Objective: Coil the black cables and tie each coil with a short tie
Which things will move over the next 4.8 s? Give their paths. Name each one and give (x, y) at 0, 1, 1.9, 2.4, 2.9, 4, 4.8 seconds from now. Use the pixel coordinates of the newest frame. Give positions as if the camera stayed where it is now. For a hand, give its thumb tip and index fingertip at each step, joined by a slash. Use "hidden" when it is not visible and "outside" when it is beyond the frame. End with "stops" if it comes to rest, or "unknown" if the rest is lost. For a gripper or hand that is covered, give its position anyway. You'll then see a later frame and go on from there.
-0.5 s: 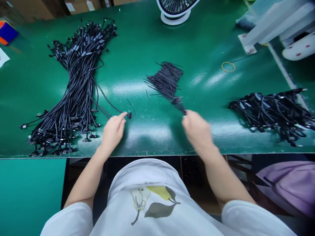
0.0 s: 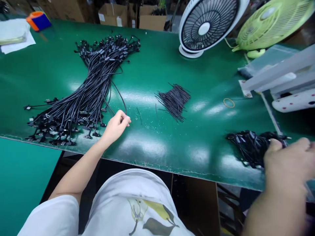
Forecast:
black cable: hidden hidden (95, 134) (112, 70) (140, 141) (123, 120) (143, 141)
left hand: (130, 117)/(127, 119) (82, 106)/(85, 102) (27, 176)/(31, 178) (45, 147)/(59, 150) (125, 144)/(133, 149) (107, 115)/(114, 117) (140, 141)/(137, 152)
right hand: (263, 141)/(244, 128) (120, 120)/(115, 112) (87, 81)/(84, 86) (186, 38)/(183, 23) (152, 136)/(155, 137) (168, 145)/(162, 140) (153, 129)/(143, 131)

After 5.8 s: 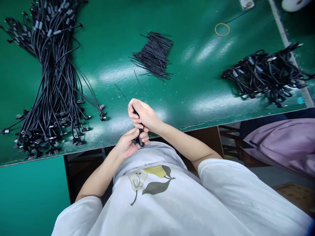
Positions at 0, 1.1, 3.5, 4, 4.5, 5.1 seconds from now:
black cable: (139, 128) (137, 118) hidden hidden (140, 109) (142, 109)
left hand: (142, 129)/(145, 132) (138, 119)/(139, 129) unknown
right hand: (133, 99)/(133, 110) (161, 58)/(162, 58) unknown

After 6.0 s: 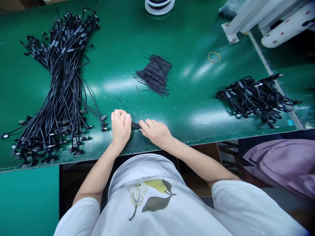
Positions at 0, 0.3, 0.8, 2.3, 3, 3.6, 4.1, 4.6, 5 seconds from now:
black cable: (135, 126) (146, 123) hidden hidden hidden hidden hidden hidden hidden
black cable: hidden hidden hidden (27, 30) (132, 124) (131, 128) (135, 129) (142, 142) (142, 138)
short black twist tie: (135, 126) (147, 124) hidden hidden hidden hidden hidden hidden hidden
left hand: (127, 114)/(131, 122) (136, 119)/(136, 116) (99, 117)/(94, 110) (38, 169)/(44, 172) (114, 139)/(120, 143) (127, 136)/(132, 135) (130, 131)/(132, 142) (142, 142)/(135, 145) (151, 151)/(145, 137)
right hand: (140, 128)/(140, 123) (152, 126)/(154, 124) (262, 90)/(275, 82) unknown

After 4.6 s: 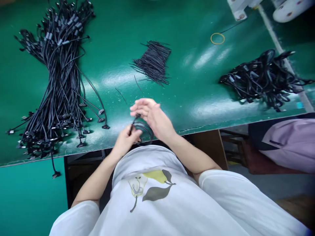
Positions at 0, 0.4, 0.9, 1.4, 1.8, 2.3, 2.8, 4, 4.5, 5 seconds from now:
black cable: (141, 130) (142, 127) (143, 134) (141, 130) (121, 113) (120, 112) (121, 112) (141, 130) (126, 113) (138, 115)
short black twist tie: hidden hidden hidden hidden hidden hidden hidden hidden (167, 70) (137, 119)
left hand: (142, 132)/(135, 136) (151, 141)/(145, 128) (140, 131)/(149, 138) (143, 123)/(146, 134) (124, 110)/(127, 117) (120, 109)/(126, 114) (120, 108)/(126, 114) (143, 129)/(140, 137) (130, 113)/(131, 120) (136, 119)/(140, 116)
right hand: (151, 107)/(135, 108) (136, 117)/(132, 126) (144, 110)/(145, 128) (137, 110)/(136, 108) (127, 129)/(128, 120) (126, 125)/(127, 121) (129, 124)/(128, 121) (142, 132)/(145, 130) (171, 69)/(168, 70) (139, 123)/(139, 123)

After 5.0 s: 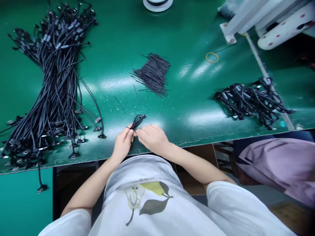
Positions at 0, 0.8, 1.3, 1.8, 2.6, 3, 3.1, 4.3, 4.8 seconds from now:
black cable: (135, 126) (140, 136) (130, 121) (132, 126) (134, 131) (130, 132) (125, 130) hidden hidden
short black twist tie: (134, 130) (132, 126) (130, 124) (134, 130) (136, 134) (130, 135) hidden hidden hidden
left hand: (133, 130)/(137, 126) (141, 140)/(137, 143) (128, 126)/(130, 121) (132, 143)/(141, 139) (133, 144)/(140, 150) (130, 133)/(133, 124) (124, 130)/(127, 120) (93, 117)/(94, 118) (50, 114)/(56, 113)
right hand: (137, 135)/(136, 135) (137, 141)/(141, 140) (133, 122)/(131, 126) (133, 128)/(136, 132) (137, 132)/(139, 137) (131, 138)/(133, 140) (126, 141)/(129, 131) (193, 98)/(192, 92) (122, 118)/(114, 108)

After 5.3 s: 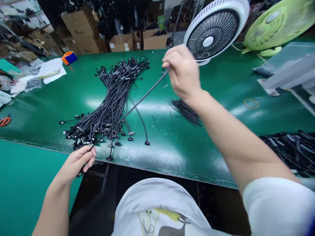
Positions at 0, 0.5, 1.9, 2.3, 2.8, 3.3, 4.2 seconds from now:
black cable: (135, 106) (137, 98) (154, 142) (163, 143) (164, 149) (171, 155) (176, 156)
left hand: (94, 148)/(95, 152) (116, 128)/(118, 131) (147, 134)/(150, 140) (163, 145)/(165, 151) (168, 162)/(164, 149) (169, 163)/(168, 160) (175, 156)/(177, 162)
right hand: (165, 60)/(160, 66) (204, 145)/(197, 145) (176, 168)/(173, 167) (173, 136)/(168, 141) (174, 143)/(165, 142) (175, 138)/(171, 143) (178, 133)/(176, 141)

